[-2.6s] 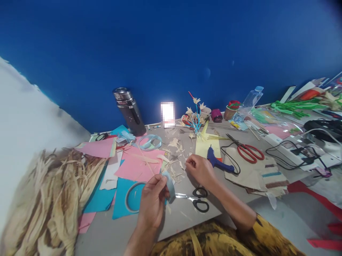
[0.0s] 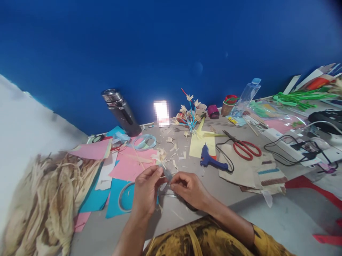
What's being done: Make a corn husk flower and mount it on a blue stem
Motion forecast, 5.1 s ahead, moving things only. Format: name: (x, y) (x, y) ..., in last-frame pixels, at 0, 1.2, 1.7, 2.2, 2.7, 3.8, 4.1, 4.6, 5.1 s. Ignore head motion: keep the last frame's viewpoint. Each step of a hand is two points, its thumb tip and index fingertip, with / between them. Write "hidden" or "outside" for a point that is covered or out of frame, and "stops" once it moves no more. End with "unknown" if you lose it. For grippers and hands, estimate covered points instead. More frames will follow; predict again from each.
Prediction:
corn husk flower on a thin stem: (161, 158) (162, 160) (171, 169) (176, 180) (175, 155) (192, 170) (185, 165) (182, 162) (179, 164)
light blue ribbon strip: (168, 174) (167, 179) (173, 183) (173, 181) (174, 179) (175, 187) (182, 182) (185, 183) (186, 185)
left hand: (164, 168)/(162, 171) (166, 175)/(163, 175) (170, 179)/(170, 182) (175, 182)/(176, 182) (168, 174)/(166, 177) (174, 178)/(170, 180) (181, 175)/(179, 177) (183, 176)/(181, 180) (184, 176)/(182, 179)
right hand: (172, 186)/(172, 189) (173, 190)/(174, 193) (178, 186)/(176, 190) (180, 184)/(179, 188) (186, 181)/(186, 183) (195, 182)/(195, 188) (195, 183)/(193, 187) (196, 187)/(194, 189) (196, 190)/(193, 193)

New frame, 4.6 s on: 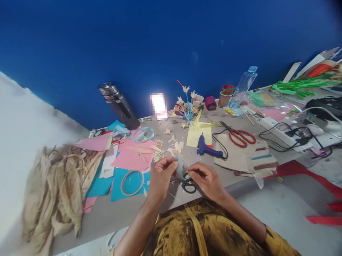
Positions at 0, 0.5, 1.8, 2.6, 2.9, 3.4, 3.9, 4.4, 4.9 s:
corn husk flower on a thin stem: (177, 150) (175, 152) (177, 153) (177, 153) (177, 153) (178, 153) (175, 152) (171, 151) (166, 149)
light blue ribbon strip: (181, 169) (181, 169) (182, 169) (182, 169) (182, 169) (183, 172) (178, 162) (174, 161) (170, 159)
left hand: (179, 162)/(177, 166) (179, 162)/(178, 165) (183, 162)/(176, 161) (180, 161)/(178, 162) (182, 163)/(178, 163) (185, 164)/(177, 163) (181, 162)/(174, 160) (175, 162)/(168, 159) (172, 161)/(165, 159)
right hand: (190, 171)/(189, 174) (191, 174)/(188, 177) (189, 178)/(188, 179) (189, 178)/(188, 181) (189, 179)/(188, 181) (187, 180)/(187, 183) (203, 171)/(202, 174) (242, 148)/(239, 151) (210, 152)/(209, 146)

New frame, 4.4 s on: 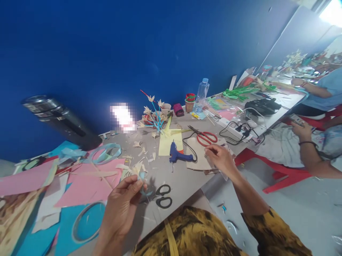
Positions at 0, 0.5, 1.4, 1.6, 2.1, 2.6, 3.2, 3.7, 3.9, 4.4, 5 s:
corn husk flower on a thin stem: (137, 170) (131, 169) (147, 162) (151, 161) (155, 159) stops
light blue ribbon strip: (143, 180) (137, 180) (151, 171) (154, 171) (158, 169) stops
blue hot glue gun: (177, 155) (175, 155) (182, 173) stops
left hand: (143, 182)/(136, 180) (138, 181)/(131, 180) (152, 172)/(147, 171) (156, 170)/(151, 169) (160, 168)/(155, 167) (160, 169)/(155, 168) (160, 169)/(155, 167) stops
right hand: (207, 149)/(206, 152) (182, 159)/(180, 154) (188, 183)/(180, 170) (186, 181)/(180, 174) (185, 176)/(181, 172) (185, 178)/(181, 174) (186, 177)/(183, 174) (187, 178)/(184, 175) (187, 178)/(185, 175) stops

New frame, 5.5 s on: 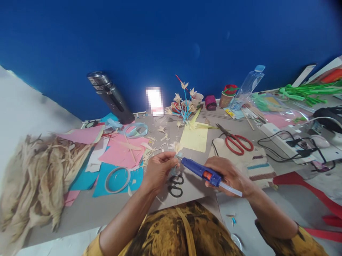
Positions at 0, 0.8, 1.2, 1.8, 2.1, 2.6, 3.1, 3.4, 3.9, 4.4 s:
corn husk flower on a thin stem: (177, 149) (172, 146) (184, 151) (185, 157) (189, 158) (183, 157) (173, 149) (177, 151) (172, 150) (171, 149)
light blue ribbon strip: (178, 158) (175, 156) (185, 160) (181, 168) (184, 167) (180, 166) (175, 163) (179, 160) (176, 162) (177, 163)
blue hot glue gun: (201, 171) (208, 157) stops
left hand: (180, 159)/(175, 155) (177, 158)/(170, 154) (185, 165)/(180, 158) (183, 169)/(175, 167) (184, 169)/(182, 166) (178, 165)/(177, 169) (176, 158)/(172, 160) (178, 160)/(174, 162) (179, 161)/(174, 164) (177, 158)/(172, 162)
right hand: (205, 182)/(205, 177) (216, 164)/(211, 154) (193, 160)/(190, 162) (183, 165)/(187, 170) (187, 164)/(189, 170) (185, 165)/(185, 171) (177, 168)/(179, 170) (179, 164)/(180, 168) (182, 164)/(179, 168) (181, 163)/(175, 163)

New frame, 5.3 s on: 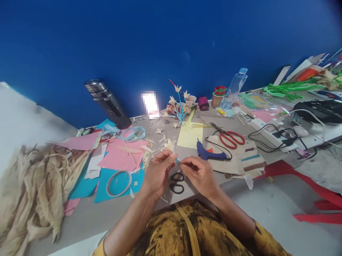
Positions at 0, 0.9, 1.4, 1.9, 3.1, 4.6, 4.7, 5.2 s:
corn husk flower on a thin stem: (170, 146) (174, 148) (175, 148) (175, 148) (186, 151) (189, 153) (188, 154) (194, 154)
light blue ribbon strip: (177, 161) (180, 167) (180, 170) (182, 164) (184, 163) (186, 164) (187, 164) (186, 175)
left hand: (178, 154)/(172, 158) (181, 157)/(177, 158) (181, 158)/(178, 159) (181, 158)/(178, 163) (188, 162)/(185, 164) (187, 164)/(185, 169) (187, 164)/(185, 169) (190, 166)/(189, 175)
right hand: (182, 165)/(181, 168) (181, 158)/(182, 164) (182, 160)/(183, 165) (183, 160)/(181, 159) (186, 160)/(189, 161) (188, 160)/(191, 162) (190, 159)/(189, 159) (190, 163)/(192, 167)

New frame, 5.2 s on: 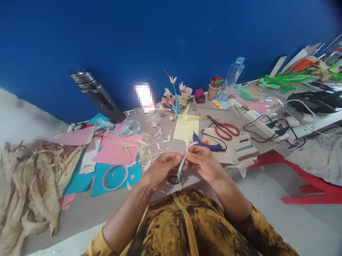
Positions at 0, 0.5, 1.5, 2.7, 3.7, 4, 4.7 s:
corn husk flower on a thin stem: (189, 146) (191, 143) (190, 139) (192, 142) (190, 140) (194, 139) (191, 134)
light blue ribbon strip: (181, 166) (183, 159) (185, 153) (186, 160) (184, 158) (187, 157) (183, 153)
left hand: (185, 157)/(185, 166) (183, 152)/(179, 163) (185, 157)/(181, 163) (186, 166)/(181, 168) (183, 168)/(183, 173) (183, 169)/(182, 172) (180, 166)/(182, 171)
right hand: (186, 155)/(188, 158) (187, 153)/(191, 156) (190, 152)/(184, 154) (184, 158)/(192, 161) (183, 160)/(180, 164) (179, 161)/(186, 166) (175, 155)/(184, 161)

